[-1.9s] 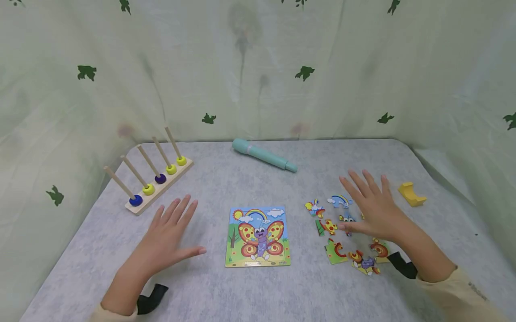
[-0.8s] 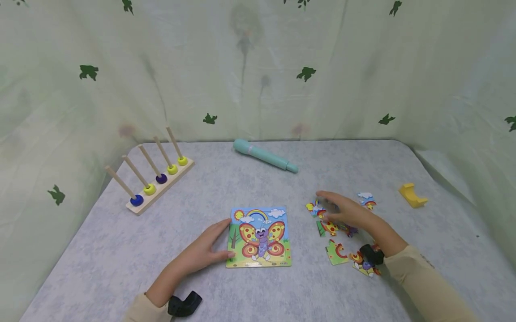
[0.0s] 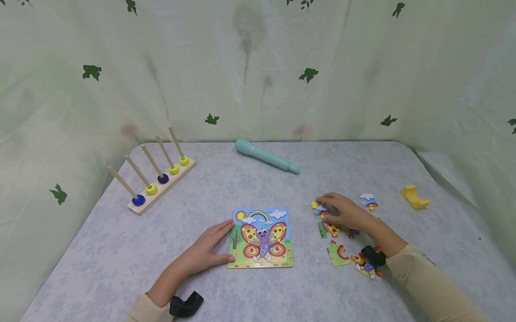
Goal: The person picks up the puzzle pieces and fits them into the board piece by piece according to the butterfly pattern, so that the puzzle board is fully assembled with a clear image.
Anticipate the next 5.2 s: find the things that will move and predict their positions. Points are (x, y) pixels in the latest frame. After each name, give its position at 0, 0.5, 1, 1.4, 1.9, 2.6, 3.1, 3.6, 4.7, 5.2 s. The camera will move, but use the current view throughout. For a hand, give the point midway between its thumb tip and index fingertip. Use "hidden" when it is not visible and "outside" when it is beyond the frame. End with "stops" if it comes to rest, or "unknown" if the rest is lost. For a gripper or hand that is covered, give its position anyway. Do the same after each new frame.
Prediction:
sun puzzle piece: (319, 208) (317, 197) (271, 216) (262, 223) (255, 225) (246, 221) (245, 222) (246, 221) (244, 217) (244, 217)
right hand: (311, 209) (307, 198) (260, 216) (250, 225) (248, 224) (239, 219) (239, 220) (245, 223) (327, 191) (329, 197)

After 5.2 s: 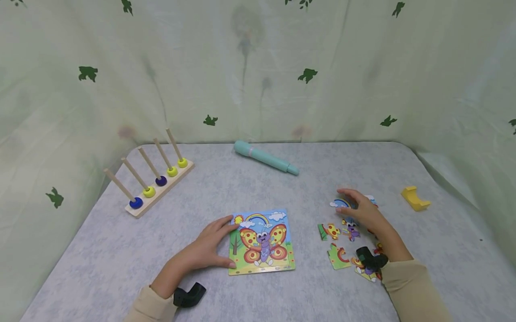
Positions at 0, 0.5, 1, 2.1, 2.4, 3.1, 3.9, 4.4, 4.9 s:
rainbow puzzle piece: (341, 205) (342, 204) (340, 203) (269, 224) (260, 225) (256, 223) stops
right hand: (329, 199) (328, 203) (327, 201) (258, 225) (250, 225) (246, 224) (253, 222) (301, 198) (351, 189)

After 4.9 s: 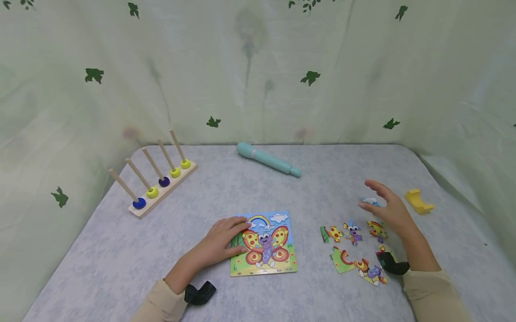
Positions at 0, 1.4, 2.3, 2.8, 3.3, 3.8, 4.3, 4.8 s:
cloud and wing-tip puzzle piece: (371, 202) (371, 208) (298, 221) (280, 224) (279, 224) stops
right hand: (353, 191) (359, 205) (288, 221) (270, 226) (266, 226) (265, 229) (264, 228) (273, 216)

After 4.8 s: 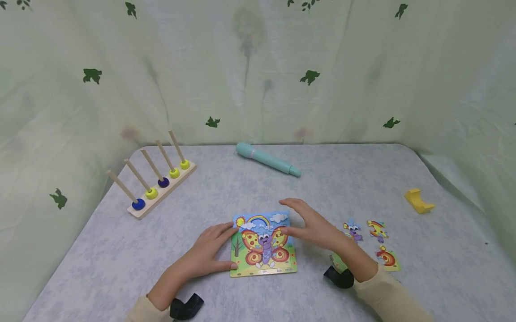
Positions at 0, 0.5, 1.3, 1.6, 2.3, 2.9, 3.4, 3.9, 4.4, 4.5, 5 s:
tree and wing puzzle piece: (332, 232) (332, 232) (331, 234) (332, 235) (310, 229) (255, 237) (245, 240) stops
right hand: (273, 216) (311, 217) (315, 233) (315, 235) (290, 230) (240, 239) (234, 243) (241, 242) stops

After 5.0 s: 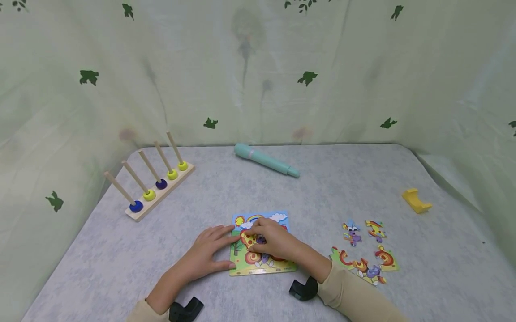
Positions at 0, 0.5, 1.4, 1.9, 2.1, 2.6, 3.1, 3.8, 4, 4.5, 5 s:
butterfly face puzzle piece: (352, 233) (352, 233) (352, 233) (352, 233) (352, 232) (353, 234) (340, 229) (278, 238) (271, 242) (264, 241) (264, 241)
right hand: (239, 241) (240, 243) (335, 220) (343, 228) (342, 231) (339, 233) (325, 230) (263, 241) (258, 244) (249, 245) (248, 244)

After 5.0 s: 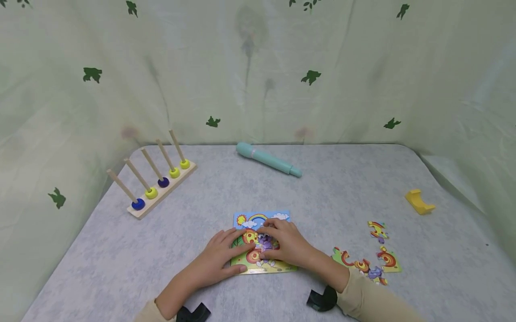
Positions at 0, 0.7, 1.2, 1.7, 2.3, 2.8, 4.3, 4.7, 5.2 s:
yellow spotted wing puzzle piece: (378, 231) (378, 231) (378, 231) (378, 231) (378, 231) (378, 231) (377, 230) (378, 227) (332, 222)
right hand: (250, 244) (252, 239) (253, 239) (255, 237) (322, 225) (370, 223) (369, 229) (368, 227) (323, 225)

